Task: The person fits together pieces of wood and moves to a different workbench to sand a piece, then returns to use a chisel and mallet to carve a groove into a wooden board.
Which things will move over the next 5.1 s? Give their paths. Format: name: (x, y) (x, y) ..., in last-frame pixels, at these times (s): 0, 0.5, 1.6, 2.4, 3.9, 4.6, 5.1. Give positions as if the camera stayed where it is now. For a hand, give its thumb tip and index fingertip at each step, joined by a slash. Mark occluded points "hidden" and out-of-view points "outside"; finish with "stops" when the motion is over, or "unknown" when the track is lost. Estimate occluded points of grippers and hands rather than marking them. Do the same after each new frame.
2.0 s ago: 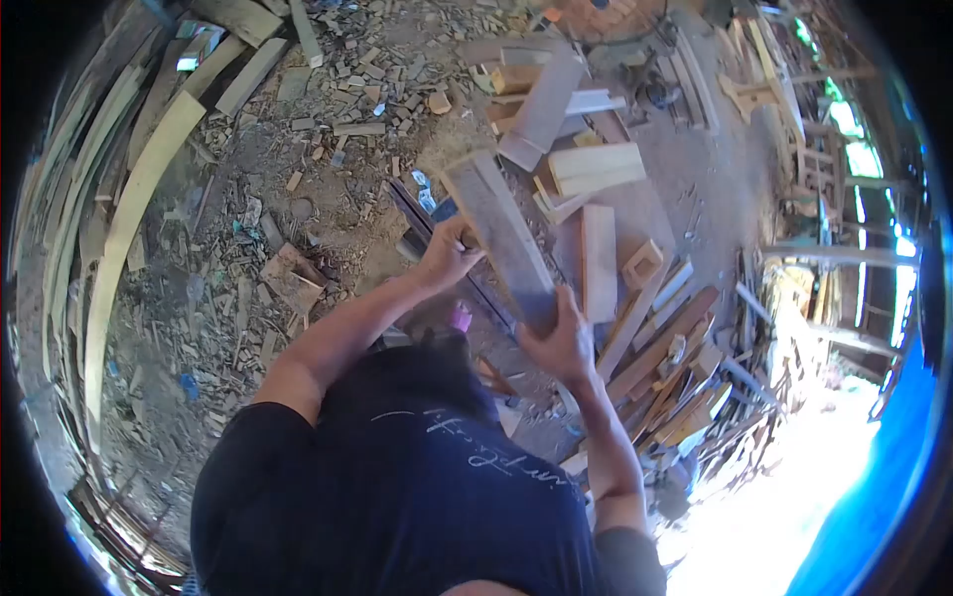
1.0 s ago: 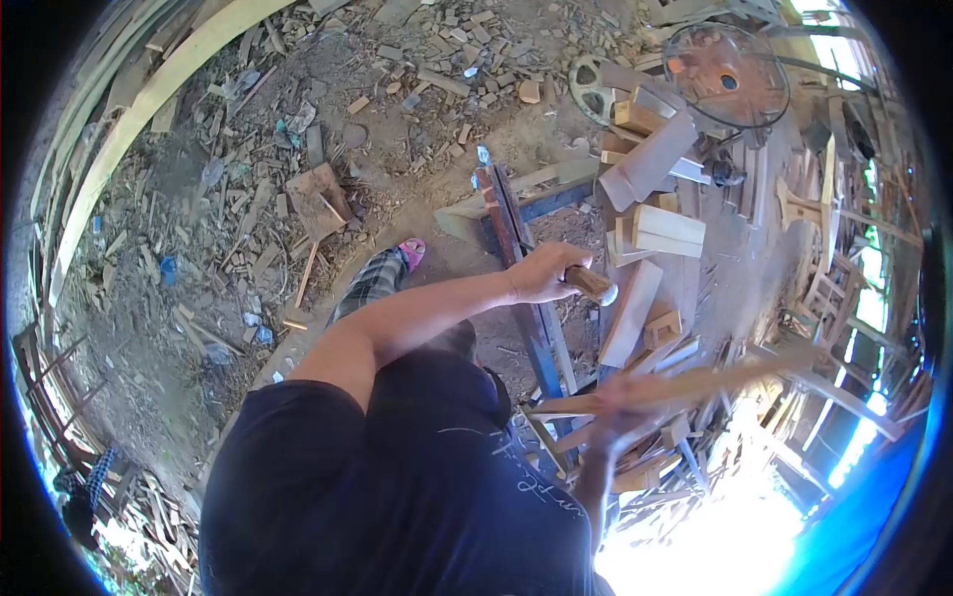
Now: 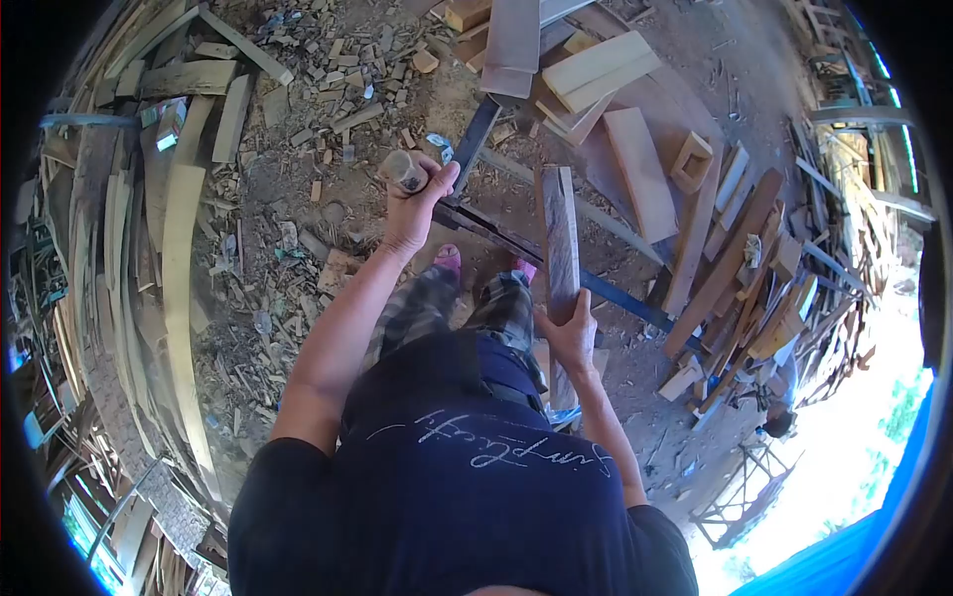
long wooden plank: (561, 276) (559, 253) (496, 135) (478, 132) (610, 307) (645, 304) (666, 294)
wooden-handled chisel: (407, 176) (418, 186) (424, 172) (418, 172) (581, 253) (586, 272) (582, 263)
left hand: (451, 167)/(438, 180) (463, 175)/(447, 189) (460, 167)/(446, 187) (457, 170)/(443, 183) (604, 278)/(580, 248) (581, 279)/(579, 260) (580, 272)/(572, 256)
right hand: (538, 312)/(573, 296) (531, 297)/(572, 276) (545, 251)/(586, 173) (516, 232)/(557, 164) (578, 326)/(599, 321) (597, 341)/(621, 333) (606, 345)/(637, 331)

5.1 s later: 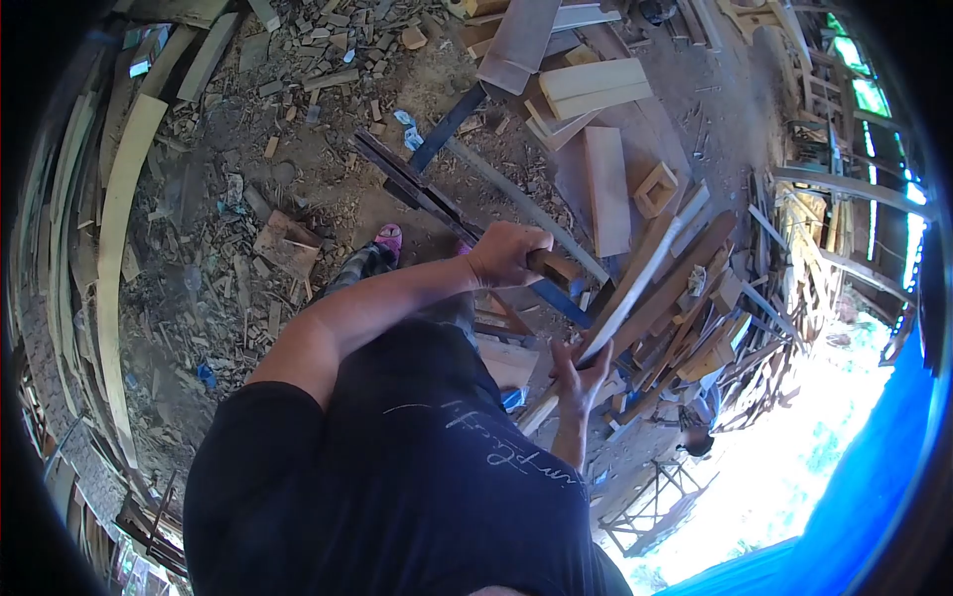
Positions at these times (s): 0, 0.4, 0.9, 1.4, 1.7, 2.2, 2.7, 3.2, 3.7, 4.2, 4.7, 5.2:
long wooden plank: (622, 305) (571, 330) (647, 372) (670, 350) (624, 316) (624, 253) (599, 272) (686, 259) (679, 241) (630, 237) stops
left hand: (542, 272)/(539, 255) (537, 270)/(534, 255) (538, 269)/(529, 257) (543, 269)/(538, 258) (543, 266)/(538, 254) (550, 261)/(542, 250) (551, 247)/(539, 242) (546, 253)/(534, 247) (549, 251)/(535, 247) (550, 256)/(533, 258) (556, 246)/(536, 247) (549, 239)/(527, 246)
right hand: (559, 346)/(589, 337) (541, 372)/(570, 358) (584, 378)/(615, 372) (587, 361)/(629, 356) (564, 352)/(606, 344) (592, 311)/(628, 281) (606, 315)/(622, 290) (628, 315)/(645, 292) (631, 288)/(656, 257) (608, 301)/(621, 272) stops

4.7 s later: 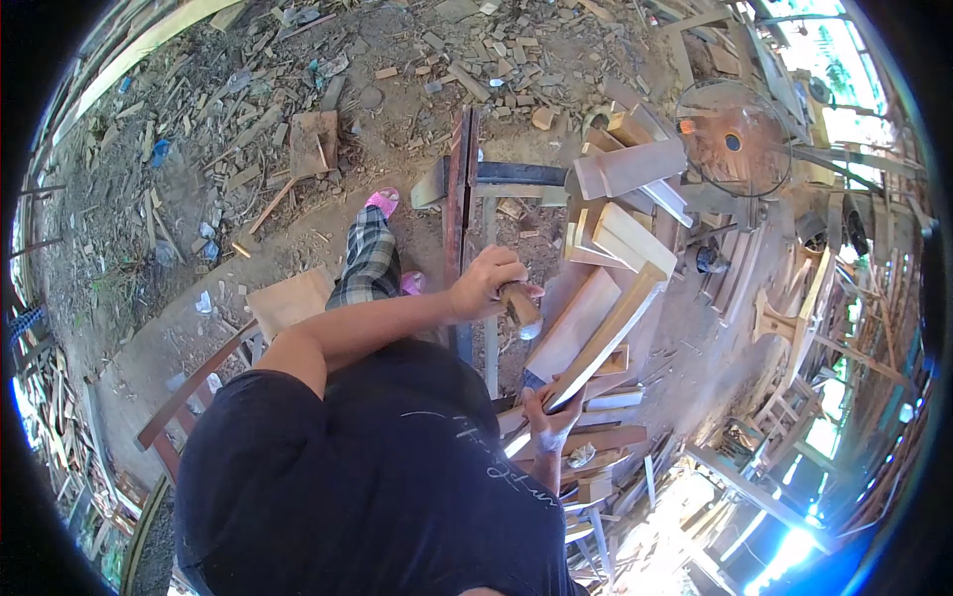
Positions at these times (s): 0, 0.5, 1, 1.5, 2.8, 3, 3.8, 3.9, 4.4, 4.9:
long wooden plank: (596, 352) (593, 348) (635, 365) (665, 403) (570, 328) (527, 337) (536, 260) (553, 274) (553, 308) (572, 293)
wooden-handled chisel: (515, 299) (516, 290) (517, 286) (517, 271) (521, 269) (518, 275) (524, 322) (525, 311) (533, 241) (533, 224)
left hand: (530, 300)/(518, 284) (531, 289)/(515, 275) (536, 287)/(517, 272) (531, 271)/(515, 255) (536, 269)/(518, 256) (533, 274)/(517, 261) (536, 314)/(530, 306) (540, 299)/(527, 292) (534, 243)/(534, 224) (531, 236)/(526, 205)
right hand: (526, 390)/(556, 377) (523, 387)/(554, 374) (553, 388)/(595, 369) (552, 398)/(588, 380) (525, 363)/(564, 346) (501, 356)/(530, 343) (516, 304)/(539, 291) (520, 312)/(552, 298) (517, 337)/(564, 325) (527, 327)/(566, 311)

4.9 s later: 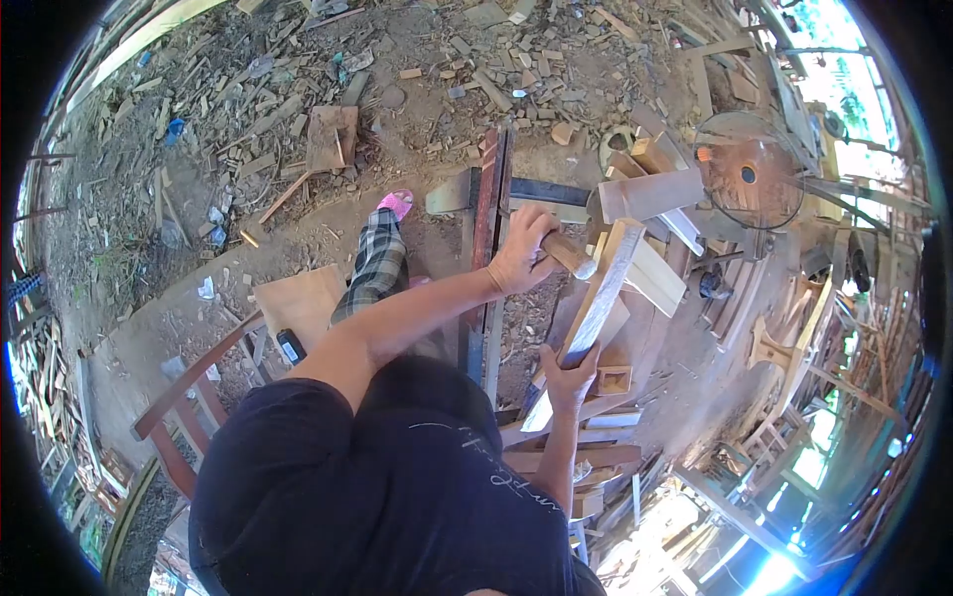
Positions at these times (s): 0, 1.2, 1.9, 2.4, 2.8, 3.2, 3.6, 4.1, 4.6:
long wooden plank: (590, 317) (589, 310) (669, 366) (718, 423) (602, 328) (534, 347) (550, 362) (593, 368) (692, 446)
wooden-handled chisel: (561, 249) (550, 241) (547, 245) (548, 229) (529, 170) (521, 143) (514, 214) (524, 245) (542, 285)
left hand: (558, 260)/(557, 230) (559, 236)/(543, 224) (564, 235)/(543, 227) (550, 231)/(541, 216) (558, 183)/(550, 173) (556, 168)/(534, 169) (545, 240)/(523, 235) (550, 264)/(538, 260) (540, 291)/(543, 277)
right hand: (544, 348)/(582, 335) (548, 347)/(581, 338) (609, 365)/(648, 360) (618, 376)/(657, 358) (550, 353)/(589, 348) (505, 379)/(539, 371) (514, 390)/(546, 385) (541, 396)/(577, 390) (578, 422)/(612, 409)

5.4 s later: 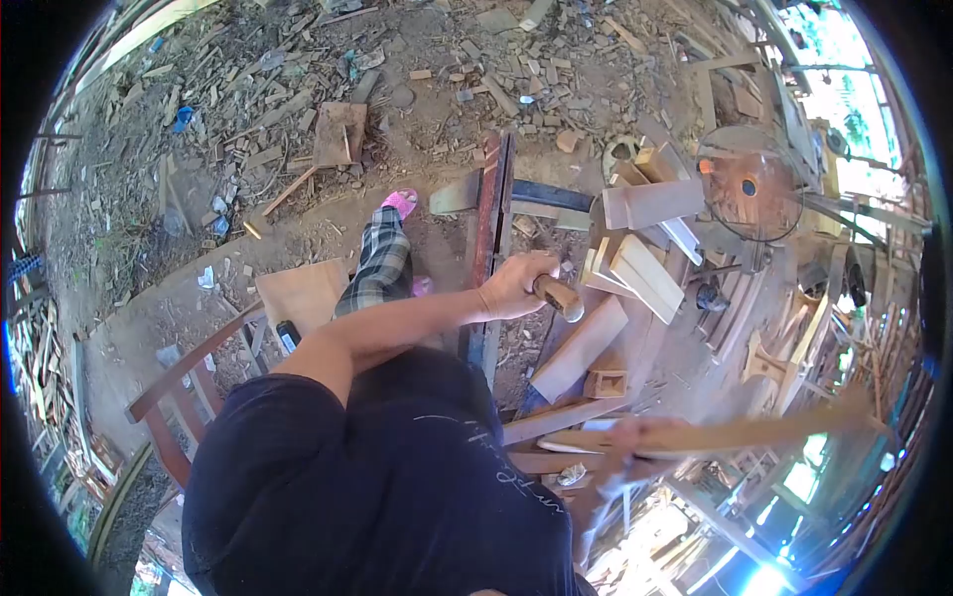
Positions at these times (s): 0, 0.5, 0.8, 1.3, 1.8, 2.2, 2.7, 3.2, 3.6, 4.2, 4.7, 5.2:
long wooden plank: (700, 437) (686, 468) (616, 363) (521, 299) (524, 290) (518, 296) (700, 403) (575, 348) (580, 350) (528, 271) (517, 303) (547, 315)
wooden-handled chisel: (552, 291) (549, 295) (550, 295) (548, 273) (503, 156) (527, 204) (548, 283) (545, 297) (539, 292) (538, 318) (536, 187) (527, 168)
left hand: (546, 295)/(550, 279) (544, 299)/(547, 281) (546, 300)/(551, 285) (559, 281)/(551, 268) (537, 181)/(518, 180) (556, 226)/(542, 226) (543, 289)/(550, 275) (540, 305)/(550, 292) (547, 305)/(546, 286) (531, 320)/(542, 306) (572, 205)/(559, 198) (563, 184)/(544, 185)
right hand: (610, 415)/(633, 410) (605, 417)/(637, 406) (556, 384)/(594, 374) (497, 304)/(531, 294) (494, 304)/(532, 299) (490, 305)/(528, 303) (599, 393)/(628, 384) (538, 389)/(570, 380) (537, 380)/(571, 373) (489, 325)/(513, 310) (489, 321)/(521, 314) (510, 334)/(551, 330)

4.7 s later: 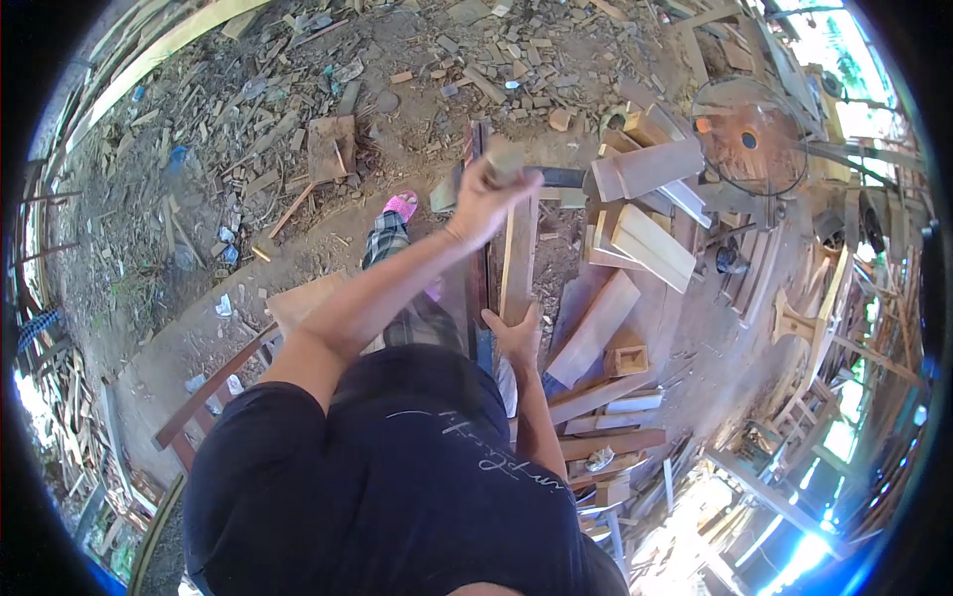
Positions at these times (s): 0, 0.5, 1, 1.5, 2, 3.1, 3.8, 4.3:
long wooden plank: (515, 291) (547, 299) (566, 308) (570, 305) (571, 326) (618, 347) (688, 423) (567, 311)
wooden-handled chisel: (500, 168) (491, 151) (517, 212) (515, 224) (526, 252) (509, 189) (522, 235) (523, 242)
left hand: (540, 180)/(528, 176) (531, 161)/(512, 166) (551, 232)/(527, 231) (548, 247)/(525, 244) (542, 267)/(550, 249) (543, 219)/(524, 220) (545, 252)/(528, 251) (545, 264)/(535, 258)
right hand: (488, 312)/(522, 301) (509, 323)/(555, 313) (528, 335)/(563, 330) (529, 337)/(567, 327) (538, 380)/(572, 368) (554, 385)/(593, 373) (565, 400)/(607, 390) (535, 368)/(575, 351)

